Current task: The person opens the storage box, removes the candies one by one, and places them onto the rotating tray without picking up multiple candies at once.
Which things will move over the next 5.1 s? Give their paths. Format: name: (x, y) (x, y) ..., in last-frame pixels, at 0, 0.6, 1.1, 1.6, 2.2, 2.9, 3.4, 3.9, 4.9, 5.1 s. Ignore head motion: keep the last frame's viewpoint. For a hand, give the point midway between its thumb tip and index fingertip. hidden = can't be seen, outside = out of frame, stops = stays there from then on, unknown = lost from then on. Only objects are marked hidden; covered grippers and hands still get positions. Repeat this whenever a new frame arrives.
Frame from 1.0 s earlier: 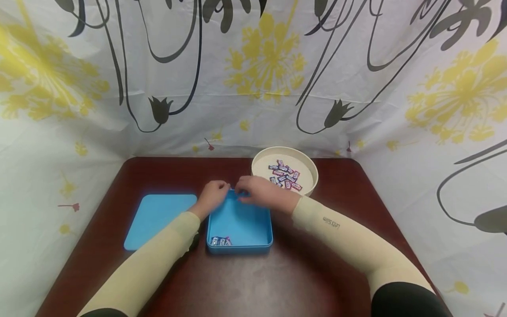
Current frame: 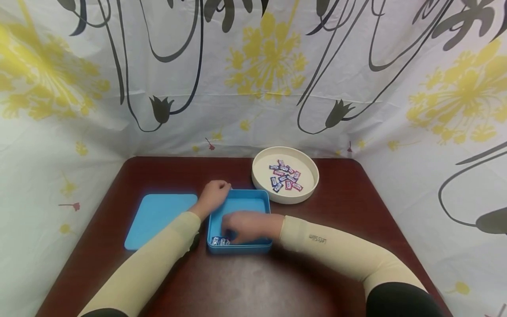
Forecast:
pink and white wrapped candy: (227, 241) (229, 238) (230, 233) (232, 231) (235, 224) (263, 182) (273, 165) (271, 165) (268, 173) (269, 176)
right hand: (231, 241) (232, 239) (234, 234) (235, 233) (237, 225) (266, 182) (276, 166) (273, 164) (272, 172) (273, 172)

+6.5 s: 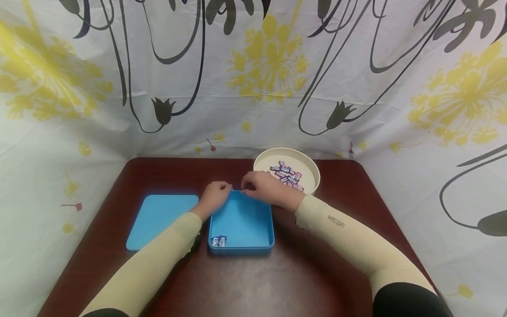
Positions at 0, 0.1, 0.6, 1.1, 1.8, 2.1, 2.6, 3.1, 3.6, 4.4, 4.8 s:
blue and white wrapped candy: (223, 241) (223, 241) (223, 241) (223, 241) (222, 240) (223, 239) (227, 231) (231, 223) (235, 215) (268, 172) (271, 170)
right hand: (246, 190) (244, 194) (231, 224) (226, 240) (225, 241) (228, 240) (229, 238) (230, 236) (240, 216) (272, 174) (274, 171)

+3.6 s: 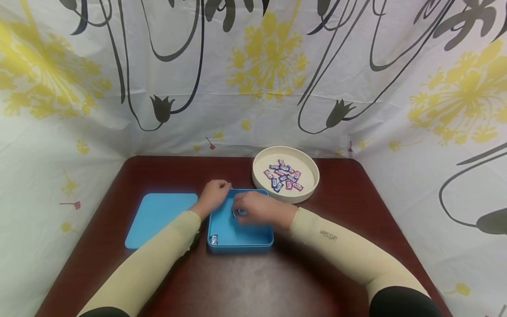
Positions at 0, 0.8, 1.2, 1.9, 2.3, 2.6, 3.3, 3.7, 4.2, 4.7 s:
blue and white wrapped candy: (234, 213) (268, 170) (270, 169) (266, 179) stops
right hand: (239, 215) (271, 172) (273, 170) (272, 184) (273, 184) (273, 184) (272, 182) (271, 179) (243, 199) (222, 234)

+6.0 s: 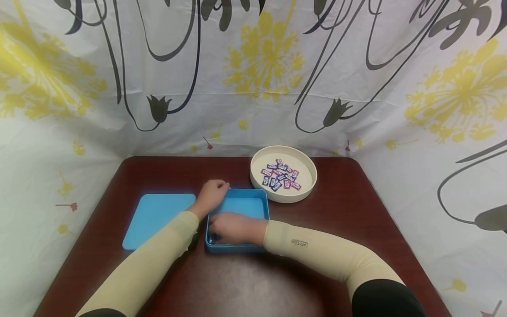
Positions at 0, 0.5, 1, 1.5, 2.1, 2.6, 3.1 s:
blue and white wrapped candy: (212, 240) (212, 239) (217, 228) (233, 208) (261, 182) (278, 175) hidden
right hand: (217, 239) (217, 238) (223, 230) (237, 209) (266, 185) (282, 177) unknown

